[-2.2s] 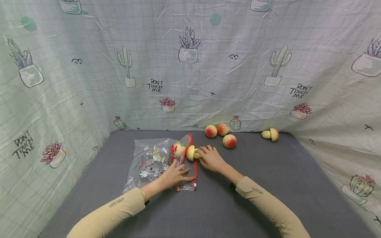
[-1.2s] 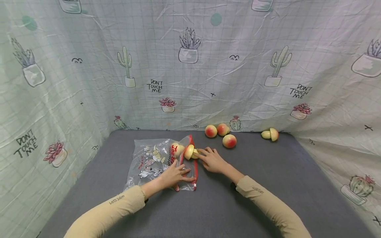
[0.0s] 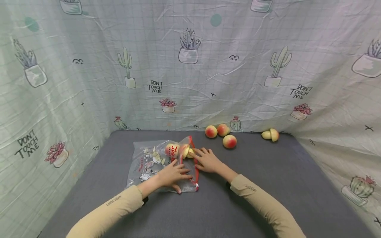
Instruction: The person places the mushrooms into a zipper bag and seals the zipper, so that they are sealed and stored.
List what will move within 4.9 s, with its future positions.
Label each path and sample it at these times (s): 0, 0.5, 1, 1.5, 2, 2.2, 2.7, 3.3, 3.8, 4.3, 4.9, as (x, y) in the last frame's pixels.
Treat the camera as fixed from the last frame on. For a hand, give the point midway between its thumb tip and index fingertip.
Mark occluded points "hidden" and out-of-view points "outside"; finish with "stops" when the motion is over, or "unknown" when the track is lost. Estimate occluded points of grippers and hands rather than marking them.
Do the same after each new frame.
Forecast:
yellow toy mushroom with red cap: (187, 152) (187, 153) (187, 152) (186, 153) (186, 153) (186, 153) (184, 152) (180, 150) stops
left hand: (186, 185) (185, 177) (189, 181) (189, 181) (189, 181) (189, 182) (187, 182) (184, 179) stops

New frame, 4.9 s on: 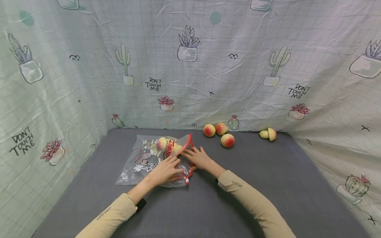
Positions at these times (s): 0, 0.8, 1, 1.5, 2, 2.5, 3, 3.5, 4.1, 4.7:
right hand: (184, 163) (189, 163) (195, 162) (206, 156) (217, 150) (224, 144) (227, 140) stops

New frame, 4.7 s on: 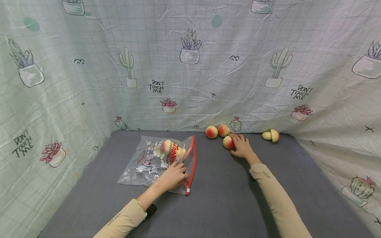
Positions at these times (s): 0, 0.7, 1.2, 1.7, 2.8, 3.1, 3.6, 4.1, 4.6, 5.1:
yellow toy mushroom with red cap: (229, 142) (227, 143) (226, 145) (226, 146) (225, 148) (225, 149) (223, 150) (218, 154) (209, 159) (202, 160)
right hand: (229, 143) (227, 144) (228, 146) (229, 145) (227, 149) (226, 149) (225, 150) (220, 154) (210, 159) (203, 160)

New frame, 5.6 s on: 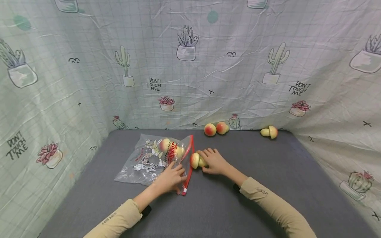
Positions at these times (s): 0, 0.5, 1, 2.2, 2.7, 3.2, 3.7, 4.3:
yellow toy mushroom with red cap: (197, 161) (195, 160) (194, 159) (191, 153) (188, 152) stops
right hand: (198, 160) (196, 160) (194, 159) (193, 154) (190, 153) (190, 152) (195, 160) (195, 164)

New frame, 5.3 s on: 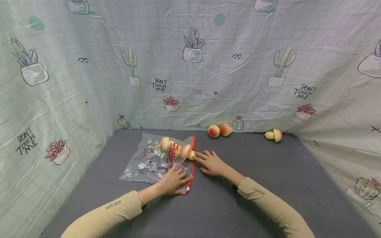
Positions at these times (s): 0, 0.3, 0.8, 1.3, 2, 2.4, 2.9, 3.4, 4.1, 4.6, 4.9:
yellow toy mushroom with red cap: (188, 152) (186, 151) (185, 151) (184, 150) (183, 149) stops
right hand: (195, 164) (193, 163) (192, 163) (191, 162) (190, 162) (189, 162) (189, 162) (189, 162) (196, 164) (213, 155) (224, 153)

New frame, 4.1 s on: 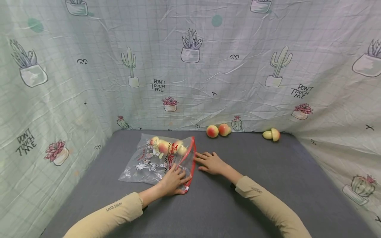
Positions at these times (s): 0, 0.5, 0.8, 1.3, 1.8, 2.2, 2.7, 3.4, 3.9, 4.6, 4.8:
right hand: (195, 164) (212, 154) (222, 152) (242, 146) (252, 143) (260, 140) (270, 133) (270, 134) (271, 138) stops

